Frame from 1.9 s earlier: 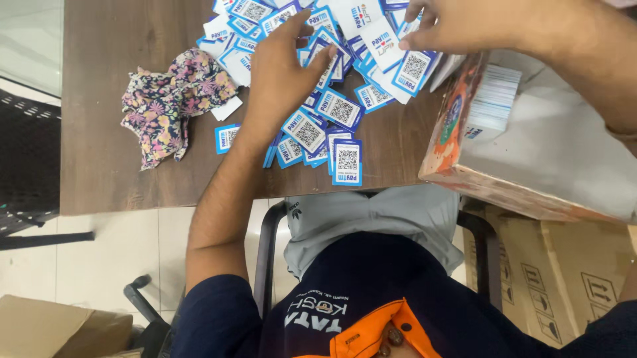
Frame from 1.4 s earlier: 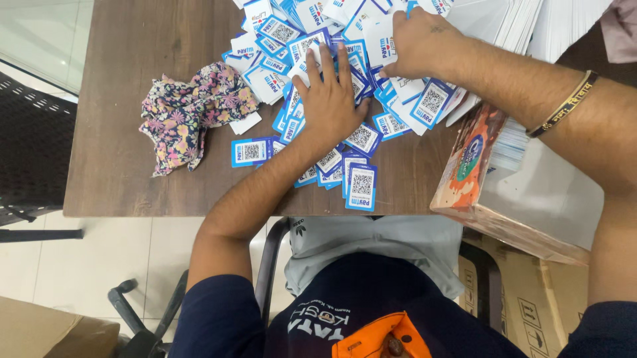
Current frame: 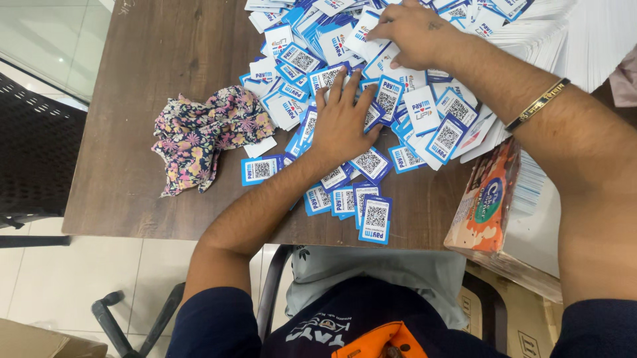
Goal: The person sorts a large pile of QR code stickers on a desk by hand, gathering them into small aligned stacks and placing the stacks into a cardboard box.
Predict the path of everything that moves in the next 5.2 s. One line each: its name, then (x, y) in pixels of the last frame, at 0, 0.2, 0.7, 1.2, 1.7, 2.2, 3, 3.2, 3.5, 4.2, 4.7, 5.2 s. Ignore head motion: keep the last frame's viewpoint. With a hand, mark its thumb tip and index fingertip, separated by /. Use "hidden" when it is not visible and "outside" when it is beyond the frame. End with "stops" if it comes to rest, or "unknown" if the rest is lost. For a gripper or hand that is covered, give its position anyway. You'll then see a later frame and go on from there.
stack of Paytm QR stickers: (383, 55) (393, 56) (403, 65) (405, 38) (405, 87) (461, 146) (499, 234) (501, 244) (519, 255) (515, 264) (503, 269) (542, 268)
left hand: (378, 129)/(372, 86) (377, 127)/(373, 85) (376, 129)/(376, 87) (385, 127)/(374, 87) (411, 88)/(422, 56) (466, 148)/(480, 148) (510, 259)/(518, 247) (509, 222)/(530, 240) (494, 221)/(525, 254) (508, 279)/(527, 245) (509, 252)/(518, 238) (532, 279)/(527, 248)
right hand: (395, 67)/(370, 36) (396, 63)/(385, 36) (412, 68)/(412, 47) (414, 36)/(417, 16) (422, 84)/(413, 82) (449, 206)/(488, 91) (467, 288)/(524, 205) (456, 279)/(529, 206) (463, 280)/(541, 204) (468, 292)/(533, 214) (457, 277)/(527, 219) (474, 291)/(579, 219)

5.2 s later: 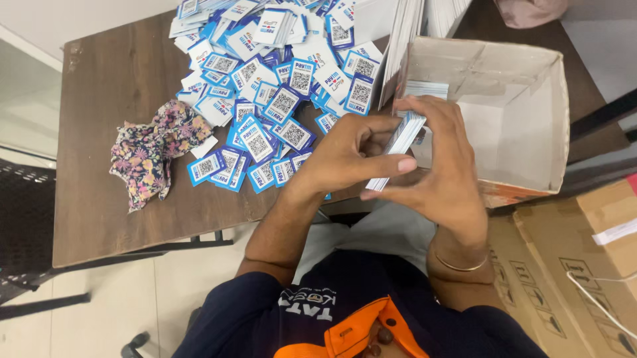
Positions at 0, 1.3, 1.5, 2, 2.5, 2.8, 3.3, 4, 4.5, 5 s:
stack of Paytm QR stickers: (396, 149) (428, 136) (412, 145) (406, 141) (402, 135) (408, 129) (403, 126) hidden hidden hidden
stack of Paytm QR stickers: hidden hidden hidden hidden hidden hidden hidden (254, 9) (261, 7) outside
left hand: (407, 167)/(411, 147) (378, 105)/(377, 81) (376, 113)/(374, 84) (373, 114)/(365, 85) (366, 118)/(352, 85) (345, 119)/(329, 89) (260, 113)/(242, 97) (281, 95)/(239, 54) (279, 96)/(243, 58) (279, 88)/(234, 54)
right hand: (365, 191)/(409, 99) (442, 146)/(442, 130) (426, 154)/(425, 142) (411, 150)/(419, 128) (419, 144)/(419, 122) (418, 135)/(443, 109) (342, 90)/(356, 60) (268, 29)/outside (263, 36)/outside outside

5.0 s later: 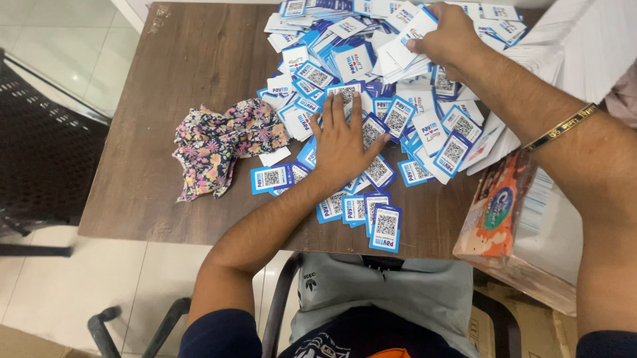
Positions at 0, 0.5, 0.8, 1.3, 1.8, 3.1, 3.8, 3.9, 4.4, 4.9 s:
stack of Paytm QR stickers: (408, 48) (465, 123) (470, 185) (483, 210) (549, 249) (572, 247) (603, 246) (596, 243) (585, 248) (532, 258)
left hand: (386, 136)/(354, 93) (464, 165)/(393, 103) (459, 202)/(436, 136) (464, 183)/(473, 159) (536, 227)/(514, 171) (597, 287)/(589, 197) (611, 295)/(605, 233) (612, 294)/(611, 234) (607, 294)/(600, 237) (559, 218)/(536, 170)
right hand: (409, 43)/(419, 15) (481, 120)/(489, 86) (480, 188)/(474, 164) (525, 287)/(555, 231) (542, 310)/(574, 199) (542, 292)/(610, 193) (630, 286)/(631, 253) outside/(629, 257) (627, 296)/(608, 264) (544, 276)/(543, 257)

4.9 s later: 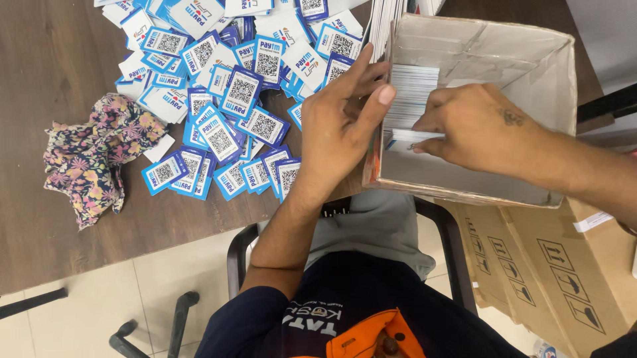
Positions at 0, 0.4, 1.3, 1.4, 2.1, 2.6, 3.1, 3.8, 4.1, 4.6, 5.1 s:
stack of Paytm QR stickers: (413, 137) (403, 140) (415, 146) (415, 146) (415, 144) (405, 127) (405, 127) hidden hidden hidden hidden
stack of Paytm QR stickers: hidden hidden hidden hidden (305, 57) (305, 57) (305, 57) (298, 42) (295, 23) (244, 32) (237, 35)
left hand: (391, 90)/(368, 46) (378, 88)/(365, 55) (387, 96)/(370, 62) (389, 97)/(371, 63) (387, 99)/(368, 64) (317, 96)/(308, 72) (279, 59)/(268, 38) (287, 76)/(283, 54) (279, 58)/(239, 10) (221, 35)/(213, 3) (217, 37)/(197, 2)
right hand: (422, 150)/(420, 131) (407, 154)/(408, 135) (456, 171)/(441, 158) (456, 170)/(437, 156) (466, 167)/(454, 152) (441, 90)/(443, 71) outside (317, 63)/(279, 18) (288, 21)/outside (254, 37)/(248, 23) (330, 84)/(277, 49)

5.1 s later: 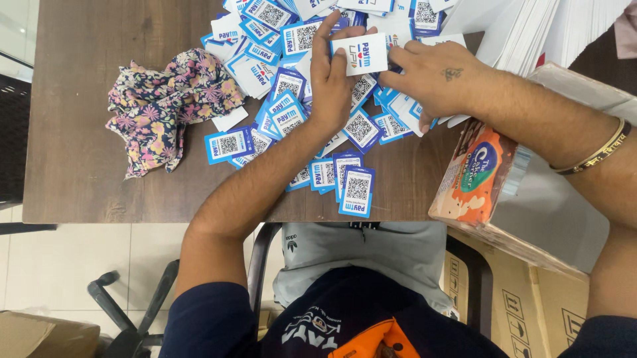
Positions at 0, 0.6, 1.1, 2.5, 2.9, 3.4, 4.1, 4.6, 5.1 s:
stack of Paytm QR stickers: (360, 55) (358, 54) (360, 55) (395, 47) (397, 43) (386, 45) (387, 67) (380, 67) (382, 72)
left hand: (340, 50)/(336, 13) (340, 49)/(331, 11) (342, 49)/(335, 13) (361, 55)/(363, 22) (381, 61)/(386, 37) (379, 68)/(392, 49) (381, 67)/(397, 64) (376, 64)/(390, 53) (376, 65)/(392, 60)
right hand: (429, 129)/(391, 80) (415, 114)/(407, 80) (410, 117)/(398, 75) (392, 64)/(392, 29) (393, 53)/(392, 24) (387, 75)/(374, 9) (387, 73)/(379, 15) (394, 127)/(363, 27) (389, 125)/(360, 36)

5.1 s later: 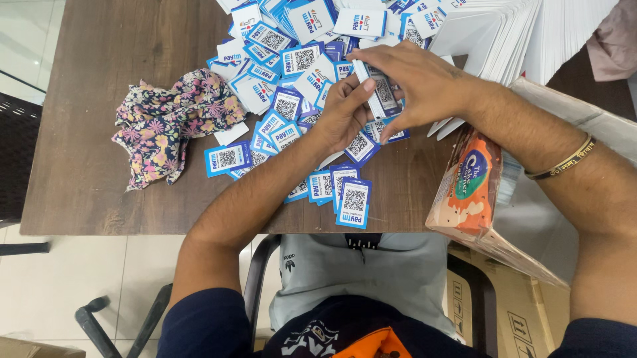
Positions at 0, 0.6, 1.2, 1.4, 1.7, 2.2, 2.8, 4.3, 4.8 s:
stack of Paytm QR stickers: (375, 89) (380, 98) (382, 93) (382, 83) (424, 107) (511, 210) (500, 209) (467, 214) (477, 212)
left hand: (370, 84)/(384, 80) (385, 109)/(390, 85) (388, 101)/(396, 89) (389, 90)/(398, 88) (423, 127)/(419, 119) (531, 237)/(509, 207) (487, 220)/(493, 172) (444, 230)/(455, 184) (455, 249)/(453, 164)
right hand: (384, 138)/(355, 57) (381, 132)/(361, 68) (382, 120)/(368, 63) (385, 128)/(369, 54) (460, 126)/(438, 85) (551, 230)/(546, 208) (508, 224)/(505, 207) (467, 229)/(497, 217) (494, 253)/(515, 241)

